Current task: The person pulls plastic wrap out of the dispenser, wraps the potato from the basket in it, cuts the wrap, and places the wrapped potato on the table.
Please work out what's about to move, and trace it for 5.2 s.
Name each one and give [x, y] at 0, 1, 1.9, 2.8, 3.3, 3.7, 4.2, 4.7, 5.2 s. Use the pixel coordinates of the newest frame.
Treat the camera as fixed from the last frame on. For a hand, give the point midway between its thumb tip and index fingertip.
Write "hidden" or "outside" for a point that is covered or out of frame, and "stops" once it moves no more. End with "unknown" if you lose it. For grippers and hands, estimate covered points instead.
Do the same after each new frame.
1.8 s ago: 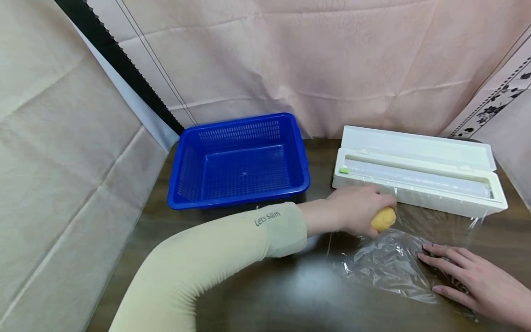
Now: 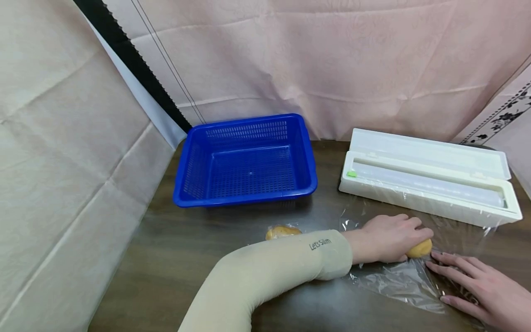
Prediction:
left hand: [418, 250] [417, 251] [408, 243] [410, 245] [402, 243] [375, 265] [350, 283] [349, 282] [348, 277]
right hand: [430, 283] [430, 283] [434, 283] [440, 284] [444, 287] [444, 296] [445, 308] [448, 318] [451, 313]

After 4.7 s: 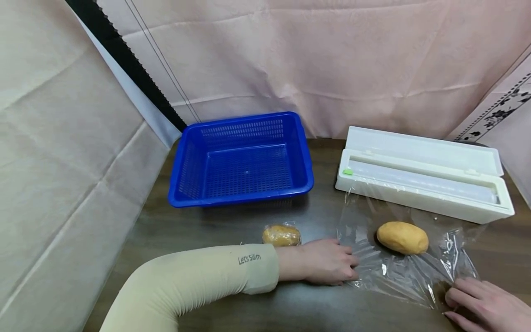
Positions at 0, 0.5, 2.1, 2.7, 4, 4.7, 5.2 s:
yellow potato: [402, 238] [402, 238] [402, 238] [401, 234] [400, 222] stops
clear plastic wrap sheet: [403, 258] [402, 258] [409, 236] [410, 230] [408, 222] [412, 225] [409, 227]
left hand: [346, 280] [345, 275] [353, 225] [351, 214] [354, 201] [375, 204] [365, 205]
right hand: [444, 314] [447, 309] [460, 252] [458, 236] [447, 223] [439, 222] [416, 220]

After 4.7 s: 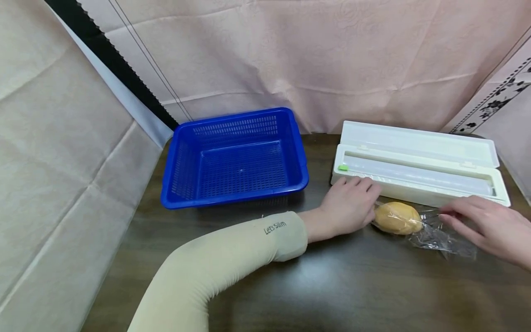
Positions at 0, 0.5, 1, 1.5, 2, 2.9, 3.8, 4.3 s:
yellow potato: [397, 219] [397, 219] [397, 219] [400, 217] [399, 217] [399, 230] [401, 259] [400, 249]
clear plastic wrap sheet: [408, 221] [406, 223] [405, 222] [408, 223] [409, 222] [410, 223] [406, 234] [411, 232]
left hand: [371, 201] [361, 201] [373, 216] [379, 216] [368, 223] [347, 247] [345, 277] [355, 260]
right hand: [435, 217] [412, 215] [415, 216] [421, 222] [436, 240] [454, 258] [449, 280] [455, 274]

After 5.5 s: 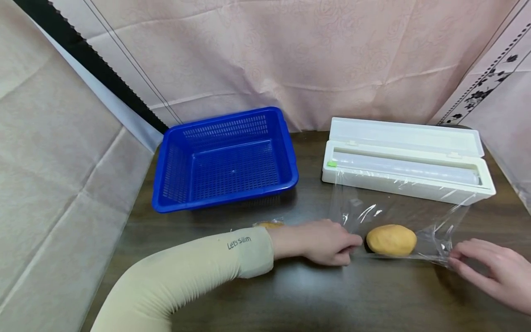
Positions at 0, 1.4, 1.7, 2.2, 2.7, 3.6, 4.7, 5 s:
yellow potato: [392, 241] [385, 219] [384, 217] [388, 216] [390, 224] stops
left hand: [344, 254] [340, 209] [341, 206] [390, 210] [396, 216] [395, 214] [388, 230] [382, 233]
right hand: [447, 265] [432, 224] [431, 221] [430, 220] [432, 226] [402, 235] [395, 228] [399, 228]

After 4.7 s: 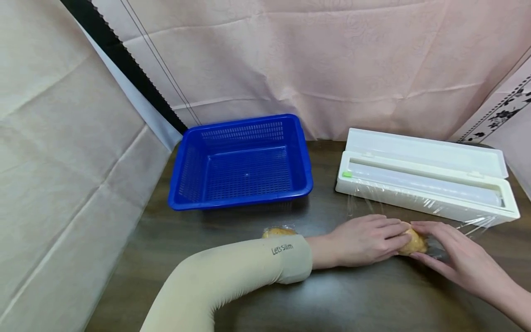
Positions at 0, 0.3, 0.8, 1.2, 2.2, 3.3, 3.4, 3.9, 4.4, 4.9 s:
yellow potato: [407, 239] [406, 239] [404, 237] [403, 231] [403, 223] stops
left hand: [402, 244] [396, 247] [393, 239] [395, 234] [395, 223] [394, 224] [395, 224] [394, 220] stops
right hand: [410, 242] [414, 243] [412, 240] [410, 236] [410, 233] [404, 224] [407, 224] [405, 222] stops

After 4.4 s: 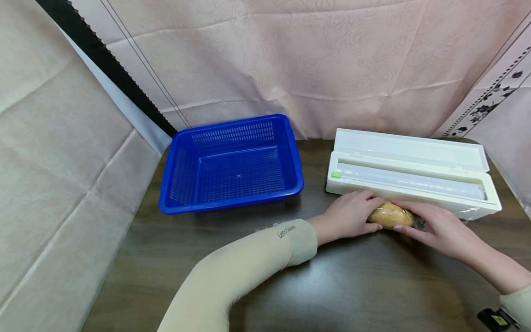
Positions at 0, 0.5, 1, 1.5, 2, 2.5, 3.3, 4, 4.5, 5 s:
left hand: [382, 215] [383, 215] [383, 213] [382, 212] [382, 212] [380, 212] [384, 210] [382, 208] [379, 206] [374, 206]

